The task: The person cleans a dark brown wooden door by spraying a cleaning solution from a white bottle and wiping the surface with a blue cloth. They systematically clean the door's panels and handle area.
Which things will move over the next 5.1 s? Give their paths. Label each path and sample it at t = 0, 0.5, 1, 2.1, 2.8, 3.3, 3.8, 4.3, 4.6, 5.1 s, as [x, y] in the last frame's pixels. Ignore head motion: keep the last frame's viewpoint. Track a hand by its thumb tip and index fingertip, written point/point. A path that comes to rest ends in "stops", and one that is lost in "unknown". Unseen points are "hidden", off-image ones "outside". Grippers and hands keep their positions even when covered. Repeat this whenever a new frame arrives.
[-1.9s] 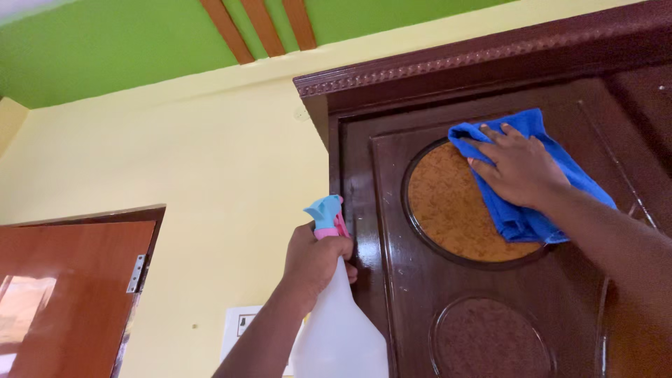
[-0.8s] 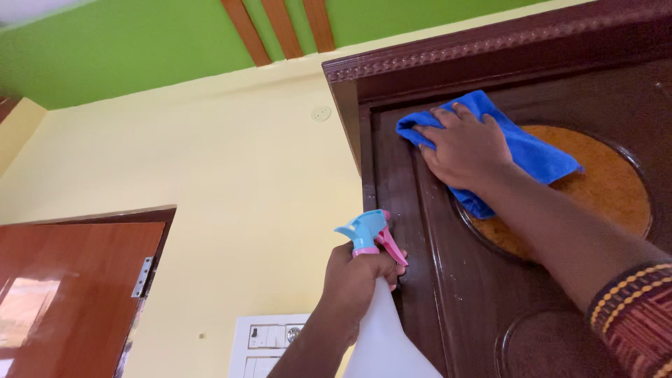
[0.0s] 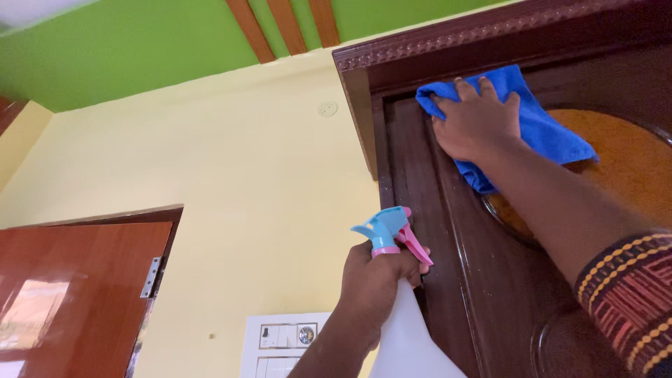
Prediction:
blue cloth: [501, 128] [500, 126] [557, 120] outside outside [547, 135] [490, 139] [531, 130] [593, 119] outside
left hand: [410, 276]/[418, 238] [408, 272]/[418, 259] [406, 272]/[411, 264] [408, 284]/[407, 263] [412, 282]/[411, 265] [412, 285]/[415, 273] [412, 291]/[420, 270] [411, 284]/[409, 263] [415, 292]/[417, 250] [407, 289]/[411, 263]
right hand: [437, 119]/[438, 97] [438, 122]/[439, 100] [489, 109]/[491, 87] [649, 85]/[670, 59] [621, 85]/[635, 61] [475, 122]/[475, 103] [425, 147]/[418, 126] [464, 128]/[460, 105] [518, 114]/[512, 93] [623, 94]/[622, 70]

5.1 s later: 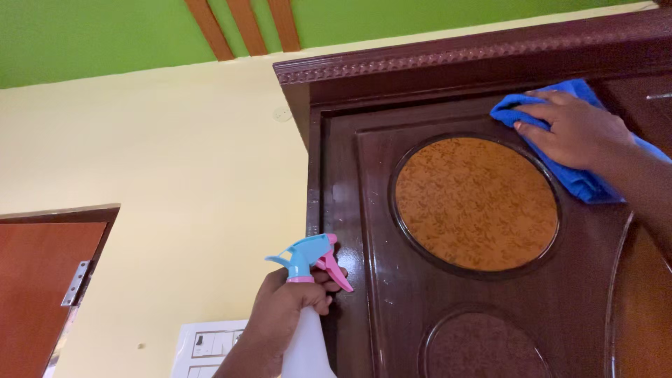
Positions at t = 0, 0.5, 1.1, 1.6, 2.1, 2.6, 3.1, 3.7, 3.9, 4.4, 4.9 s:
white spray bottle with blue and pink trigger: [306, 334] [298, 332] [295, 338] [303, 345] [362, 336] [441, 344] outside outside outside outside outside
blue cloth: [574, 139] [621, 136] [631, 145] [650, 165] outside outside outside outside outside outside outside
left hand: [319, 297]/[330, 272] [313, 302]/[323, 267] [314, 298]/[319, 275] [330, 308]/[332, 288] [388, 289]/[383, 279] [482, 283]/[448, 217] [565, 304]/[517, 224] [608, 320]/[566, 241] [609, 329]/[575, 255] outside/[638, 259] outside
right hand: [519, 127]/[521, 106] [576, 111]/[591, 96] [576, 126]/[579, 103] [588, 148]/[579, 123] [603, 179]/[591, 152] [625, 214]/[616, 180] [669, 280]/[651, 237] outside/[666, 256] outside outside outside

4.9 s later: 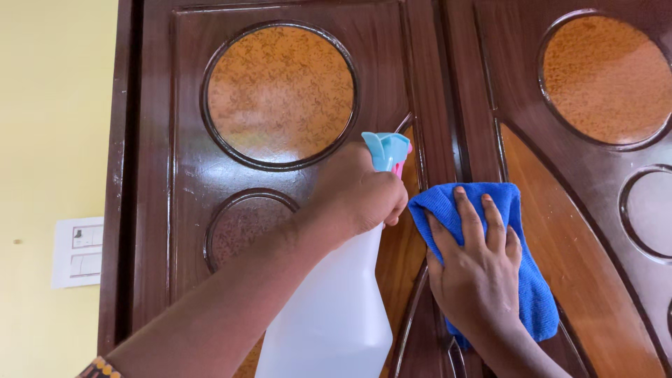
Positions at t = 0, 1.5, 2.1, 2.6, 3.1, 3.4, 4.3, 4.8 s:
white spray bottle with blue and pink trigger: [338, 281] [320, 274] [311, 285] [310, 283] [307, 267] [305, 258] stops
blue cloth: [485, 259] [463, 174] [462, 155] [459, 119] [456, 85] [450, 64] [452, 52] [459, 82]
left hand: [394, 204]/[405, 163] [340, 216]/[364, 158] [325, 225]/[350, 163] [321, 227]/[345, 167] [318, 235]/[348, 169] [317, 235]/[352, 171] [311, 241]/[351, 177] [316, 240]/[349, 189]
right hand: [431, 254]/[431, 216] [384, 164]/[416, 124] [382, 146]/[419, 102] unknown

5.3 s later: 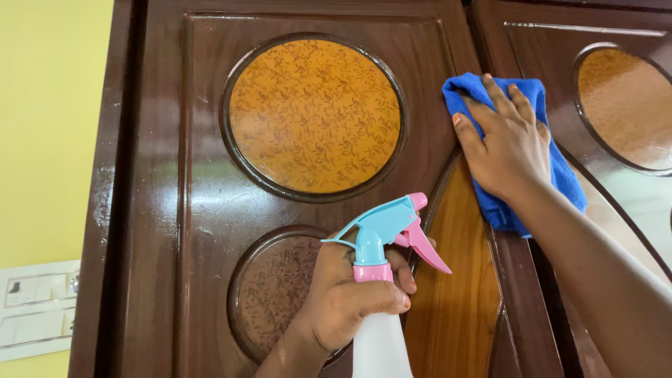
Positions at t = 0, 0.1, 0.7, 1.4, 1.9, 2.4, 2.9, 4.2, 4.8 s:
white spray bottle with blue and pink trigger: [379, 328] [379, 330] [377, 352] [382, 377] outside outside outside outside outside
blue cloth: [509, 150] [512, 161] [524, 221] [546, 298] [561, 327] outside outside outside outside
left hand: [397, 299]/[418, 236] [397, 299]/[419, 241] [394, 299]/[416, 227] [396, 289]/[413, 239] [429, 369]/[439, 262] outside/[511, 354] outside outside outside
right hand: [458, 121]/[465, 99] [461, 130]/[468, 107] [475, 189]/[481, 162] [497, 268]/[497, 238] [527, 323]/[512, 281] outside/[513, 342] outside outside outside

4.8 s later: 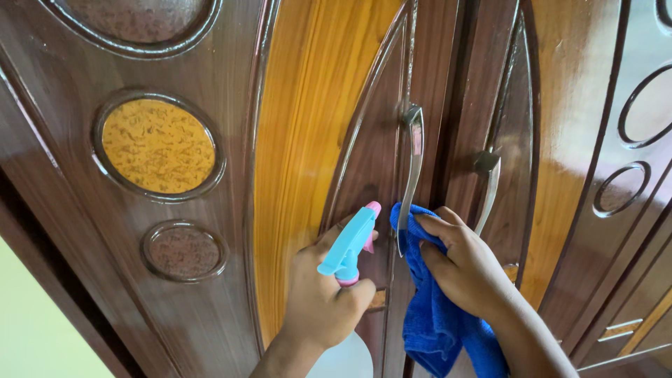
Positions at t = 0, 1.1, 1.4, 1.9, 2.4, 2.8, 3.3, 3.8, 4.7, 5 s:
white spray bottle with blue and pink trigger: [341, 325] outside outside outside outside outside outside outside outside outside
blue cloth: [441, 299] [437, 323] [446, 323] [413, 285] [405, 307] [403, 295] [403, 308] [402, 333] [410, 303] [410, 297]
left hand: [358, 280]/[370, 209] [377, 335]/[382, 264] [382, 352]/[385, 286] [375, 347]/[378, 290] [354, 367]/[357, 297] [339, 377]/[345, 315] [328, 369]/[334, 305] [329, 374]/[336, 308] outside/[333, 314] outside/[329, 320]
right hand: [426, 248]/[409, 226] [442, 283]/[445, 254] [445, 285]/[454, 255] [384, 305]/[390, 274] [381, 320]/[382, 301] [386, 292]/[391, 275] [384, 306]/[390, 294] [382, 339]/[388, 323] [398, 288]/[398, 276] [395, 289]/[414, 293]

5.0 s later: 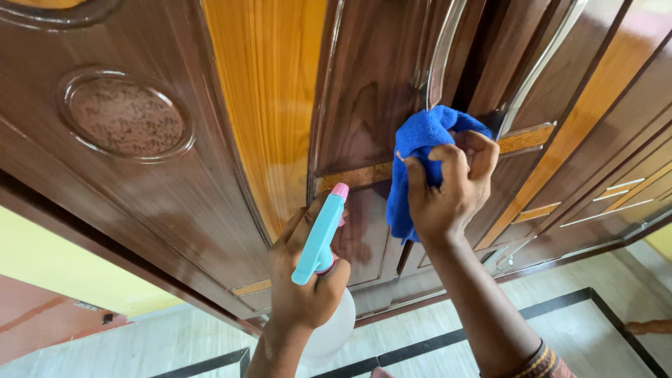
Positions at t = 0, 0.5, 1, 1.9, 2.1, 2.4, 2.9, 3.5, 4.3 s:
white spray bottle with blue and pink trigger: [323, 288] [321, 281] [317, 279] [319, 298] [313, 303] [305, 304] [299, 302] [280, 301] [280, 308]
blue cloth: [430, 163] [420, 169] [424, 161] [407, 215] [404, 229] [395, 243] [391, 252] [385, 258] [382, 282]
left hand: [331, 255]/[337, 192] [334, 253]/[340, 194] [328, 252]/[334, 195] [324, 267]/[332, 207] [320, 272]/[328, 212] [313, 272]/[320, 212] [307, 273]/[315, 218] [289, 275]/[296, 220] [286, 287]/[292, 236]
right hand: [411, 156]/[436, 157] [417, 161]/[454, 149] [395, 167]/[416, 135] [389, 227]/[396, 203] [387, 238]/[394, 216] [378, 258]/[392, 233] [388, 239]/[406, 237] [398, 237]/[409, 238] [387, 269]/[390, 267]

